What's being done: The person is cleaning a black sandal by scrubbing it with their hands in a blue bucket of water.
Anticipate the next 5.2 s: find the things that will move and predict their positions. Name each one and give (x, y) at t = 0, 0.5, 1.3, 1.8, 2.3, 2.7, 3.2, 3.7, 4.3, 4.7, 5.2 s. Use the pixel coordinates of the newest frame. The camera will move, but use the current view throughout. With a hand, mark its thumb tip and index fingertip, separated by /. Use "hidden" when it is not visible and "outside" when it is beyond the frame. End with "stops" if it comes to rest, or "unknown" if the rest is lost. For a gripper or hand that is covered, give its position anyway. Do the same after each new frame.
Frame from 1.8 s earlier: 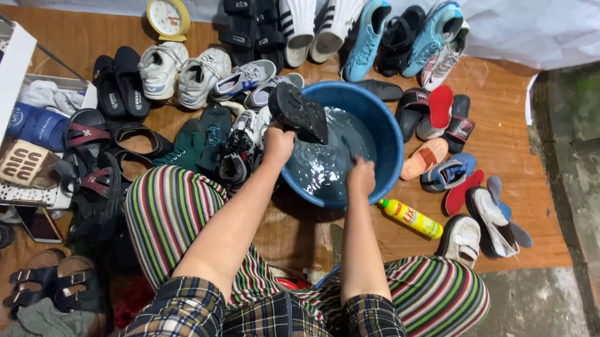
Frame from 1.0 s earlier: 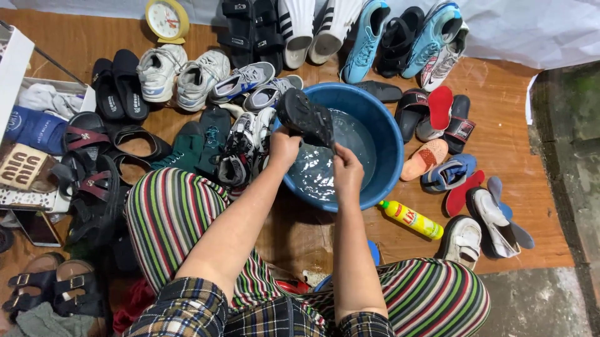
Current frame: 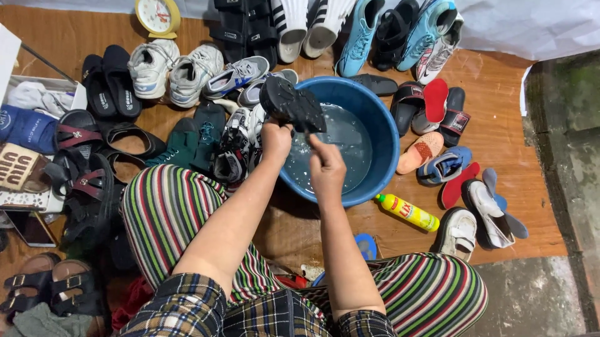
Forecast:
black strappy sandal: (293, 105) (293, 106) (286, 106) (286, 111) (285, 111) (286, 112) (279, 109) (284, 112) (302, 116) (303, 119) (300, 127)
dark toothbrush: (308, 134) (320, 140) (327, 138) (338, 135) (340, 134) (342, 133) (341, 157) (317, 137) stops
left hand: (289, 127)/(287, 117) (292, 128)/(289, 115) (286, 129)/(283, 119) (281, 132)/(279, 123) (275, 133)/(273, 121) (277, 133)/(274, 121) (273, 132)/(270, 122) (276, 133)/(276, 121) (291, 130)/(294, 125) (293, 132)/(297, 130) (285, 135)/(291, 127)
right hand: (315, 154)/(312, 138) (326, 156)/(324, 142) (333, 157)/(331, 145) (343, 158)/(343, 146) (334, 177)/(329, 176) (350, 152)/(348, 138) (351, 167)/(348, 168) (326, 155)/(321, 139) (320, 152)/(320, 131) (318, 150)/(320, 131) (338, 157)/(329, 140)

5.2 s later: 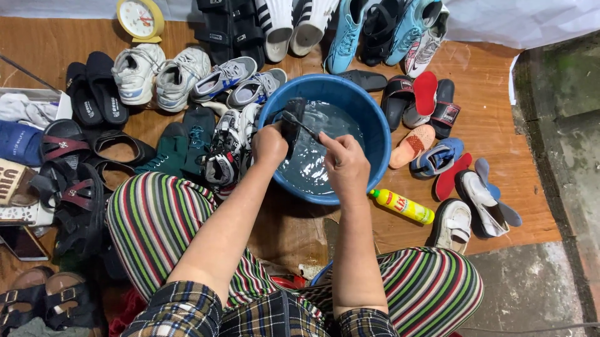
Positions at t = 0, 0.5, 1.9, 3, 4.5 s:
black strappy sandal: (292, 125) (305, 130) (332, 112) (310, 125) (308, 120)
dark toothbrush: (307, 130) (345, 125) hidden hidden (329, 119)
left hand: (276, 133)/(282, 125) (295, 136)/(305, 133) (334, 142)/(316, 113) (298, 124)/(293, 109) (289, 122)/(286, 103)
right hand: (330, 154)/(320, 136) (351, 151)/(352, 132) (329, 135)/(333, 129) (336, 170)/(336, 170) (333, 142)/(336, 129)

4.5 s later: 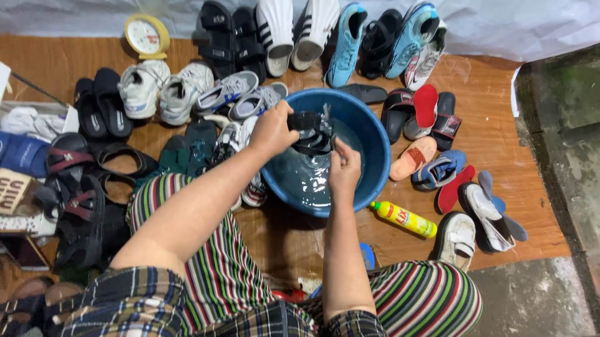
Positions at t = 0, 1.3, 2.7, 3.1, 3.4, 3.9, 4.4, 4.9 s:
black strappy sandal: (308, 130) (304, 126) (316, 161) (322, 160) (315, 153) (300, 121) (303, 111) (307, 109)
dark toothbrush: (329, 129) (324, 130) (334, 127) (349, 152) (344, 160) (337, 143) (331, 139) (341, 137)
left hand: (290, 132)/(288, 114) (289, 129)/(287, 109) (301, 160)/(324, 133) (299, 172)/(318, 151) (302, 166)/(313, 145) (292, 138)/(290, 121) (294, 130)/(290, 116) (294, 130)/(289, 110)
right hand: (333, 152)/(337, 138) (323, 157)/(328, 140) (338, 158)/(353, 124) (366, 145)/(382, 127) (343, 173)/(350, 164) (339, 165)/(341, 148) (335, 165)/(337, 144) (342, 163)/(346, 144)

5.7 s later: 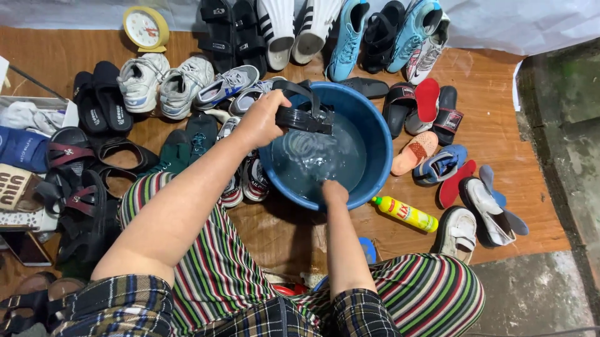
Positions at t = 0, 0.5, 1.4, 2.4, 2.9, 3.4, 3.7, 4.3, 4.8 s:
dark toothbrush: (326, 134) (315, 133) (329, 131) (332, 134) (317, 132) (324, 133) (333, 133) (308, 136) (335, 157)
left hand: (285, 129)/(288, 105) (278, 123)/(282, 106) (279, 126)/(286, 105) (280, 133)/(289, 111) (276, 134)/(282, 112) (278, 135)/(289, 118) (284, 129)/(292, 118) (275, 128)/(281, 108) (270, 130)/(276, 112)
right hand: (329, 186)/(325, 186) (325, 158)/(320, 135) (332, 155)/(334, 135) (338, 158)/(337, 137) (325, 156)/(321, 138) (330, 157)/(329, 137) (339, 156)/(339, 137) (314, 156)/(310, 136) (336, 176)/(338, 162)

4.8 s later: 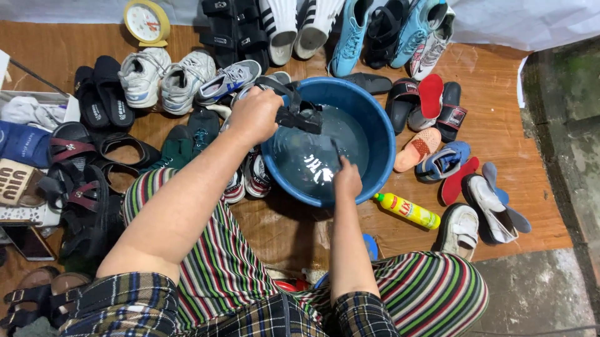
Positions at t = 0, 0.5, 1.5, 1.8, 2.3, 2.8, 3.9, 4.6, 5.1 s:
black strappy sandal: (295, 108) (287, 115) (300, 105) (299, 103) (297, 103) (299, 120) (284, 116) (300, 120) (301, 118)
dark toothbrush: (337, 153) (321, 137) (321, 132) (340, 135) (344, 135) (338, 141) (332, 147) (322, 131) (320, 130)
left hand: (273, 125)/(279, 106) (273, 128)/(273, 111) (276, 117)/(281, 99) (273, 118)/(279, 98) (270, 118)/(278, 97) (264, 123)/(272, 106) (272, 115)/(274, 108) (289, 121)/(291, 118) (294, 124)/(292, 121)
right hand: (338, 172)/(341, 158) (327, 155)/(325, 136) (325, 157)/(325, 139) (343, 158)/(344, 141) (348, 158)/(348, 142) (347, 155)/(343, 141) (342, 168)/(338, 156) (329, 150)/(330, 134) (325, 151)/(323, 134)

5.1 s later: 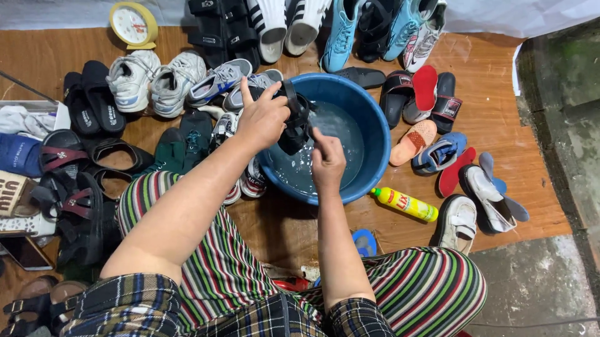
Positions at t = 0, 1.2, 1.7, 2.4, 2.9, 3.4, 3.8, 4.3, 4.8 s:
black strappy sandal: (292, 116) (283, 108) (281, 104) (285, 102) (291, 103) (297, 105) (270, 92) (270, 91) (287, 94)
dark toothbrush: (311, 127) (325, 165) (321, 131) (320, 135) (325, 138) (330, 136) (334, 152) (320, 140) (319, 136)
left hand: (285, 123)/(283, 119) (270, 106)/(268, 102) (273, 105)/(266, 103) (272, 102)/(268, 102) (277, 108)/(274, 103) (283, 112)/(268, 102) (263, 101)/(258, 96) (263, 98)/(259, 94) (277, 98)/(267, 98)
right hand: (317, 147)/(314, 130) (329, 174)/(326, 167) (325, 152)/(326, 139) (323, 150)/(322, 136) (333, 152)/(330, 141) (334, 148)/(334, 137) (344, 167)/(341, 159) (333, 162)/(330, 149) (325, 152)/(320, 141)

